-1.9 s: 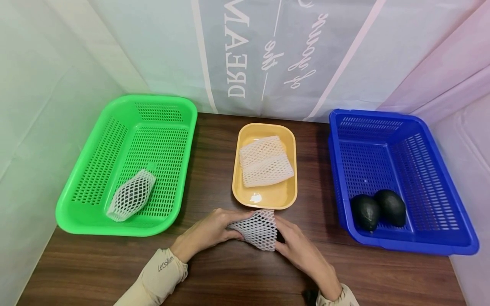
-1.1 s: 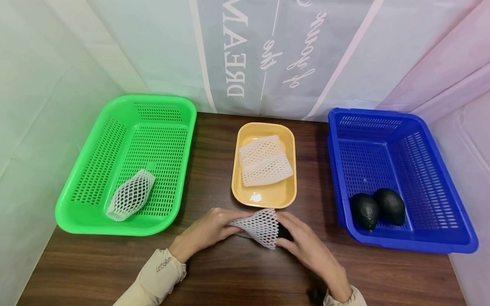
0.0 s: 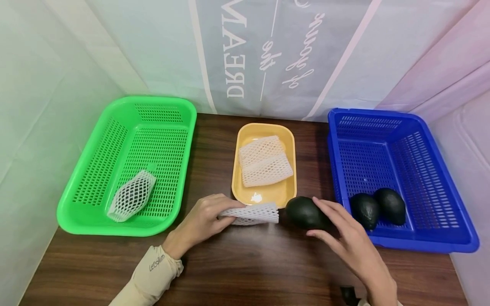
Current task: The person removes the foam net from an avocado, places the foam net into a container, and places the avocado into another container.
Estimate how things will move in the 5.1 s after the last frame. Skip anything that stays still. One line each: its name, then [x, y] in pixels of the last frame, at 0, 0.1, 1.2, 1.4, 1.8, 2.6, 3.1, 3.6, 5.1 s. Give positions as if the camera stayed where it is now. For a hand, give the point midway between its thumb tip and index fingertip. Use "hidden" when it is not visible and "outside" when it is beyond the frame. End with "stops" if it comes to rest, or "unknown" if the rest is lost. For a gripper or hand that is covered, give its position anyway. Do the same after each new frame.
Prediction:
white foam net: [251, 214] [252, 211] [261, 189] [263, 189] [268, 186] [270, 187] [268, 190] stops
dark green avocado: [308, 213] [315, 211] [370, 185] [372, 183] [371, 182] [361, 184] [357, 183] stops
left hand: [244, 214] [244, 212] [255, 191] [258, 189] [262, 186] [267, 183] [264, 185] [261, 186] [242, 182]
right hand: [319, 218] [327, 216] [381, 186] [382, 182] [383, 179] [375, 181] [370, 180] [365, 184] [353, 196]

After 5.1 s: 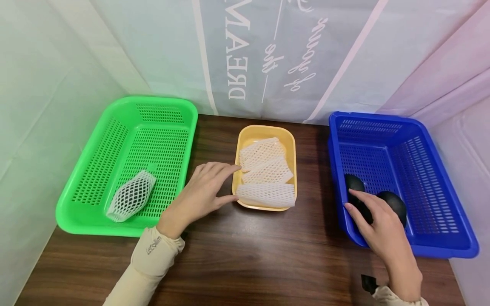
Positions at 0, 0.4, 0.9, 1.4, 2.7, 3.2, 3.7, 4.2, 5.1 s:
white foam net: [132, 196] [132, 196] [132, 196] [132, 196] [132, 196] [132, 196] [136, 194] [138, 192] [143, 186]
dark green avocado: [132, 196] [132, 196] [132, 196] [132, 196] [132, 196] [132, 196] [134, 196] [135, 194] [139, 188]
left hand: [242, 184] [234, 181] [219, 180] [192, 177] [151, 179] [147, 186] [142, 192] stops
right hand: [354, 199] [351, 208] [347, 213] stops

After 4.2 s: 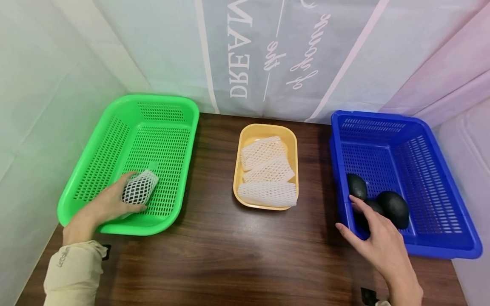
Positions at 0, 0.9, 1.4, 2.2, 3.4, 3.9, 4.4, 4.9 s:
white foam net: [139, 190] [144, 184] [145, 179] [158, 180] [203, 194] [219, 200] [233, 207] [248, 224]
dark green avocado: [136, 192] [140, 186] [141, 182] [154, 182] [198, 196] [215, 202] [227, 209] [243, 225]
left hand: [142, 189] [143, 188] [144, 183] [157, 184] [198, 198] [216, 205] [228, 213] [245, 229]

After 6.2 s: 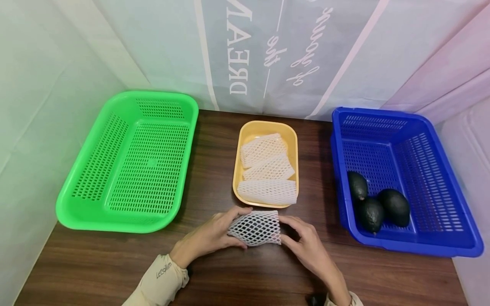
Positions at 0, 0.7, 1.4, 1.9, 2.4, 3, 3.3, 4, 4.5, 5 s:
white foam net: [255, 228] [258, 230] [257, 229] [258, 229] [259, 229] [257, 227] [254, 225] [245, 217] [241, 200] [240, 189]
dark green avocado: [252, 228] [258, 230] [264, 229] [265, 230] [268, 230] [281, 229] [287, 228] [299, 226] [342, 213] [387, 204]
left hand: [253, 232] [254, 231] [251, 227] [252, 227] [251, 227] [243, 225] [240, 222] [232, 213] [227, 199] [227, 189]
right hand: [280, 229] [281, 232] [276, 232] [275, 232] [278, 233] [285, 232] [291, 232] [306, 231] [355, 219] [398, 205]

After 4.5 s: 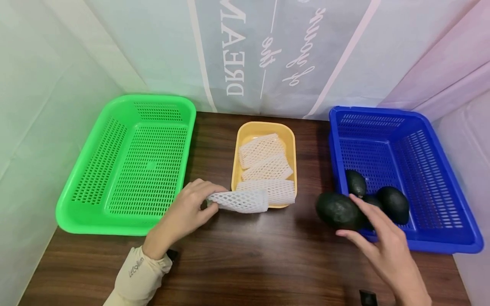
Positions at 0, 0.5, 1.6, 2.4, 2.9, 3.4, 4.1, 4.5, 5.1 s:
white foam net: [240, 201] [239, 190] [247, 161] [257, 150] [265, 150] [266, 152] [264, 152] stops
dark green avocado: [340, 212] [385, 202] [433, 202] [428, 208] [427, 210] [417, 212] [409, 213] stops
left hand: [225, 200] [225, 190] [233, 165] [245, 152] [254, 150] [256, 154] [255, 153] stops
right hand: [353, 217] [396, 203] [449, 202] [450, 207] [445, 214] [432, 217] [426, 217] [427, 216] [420, 202]

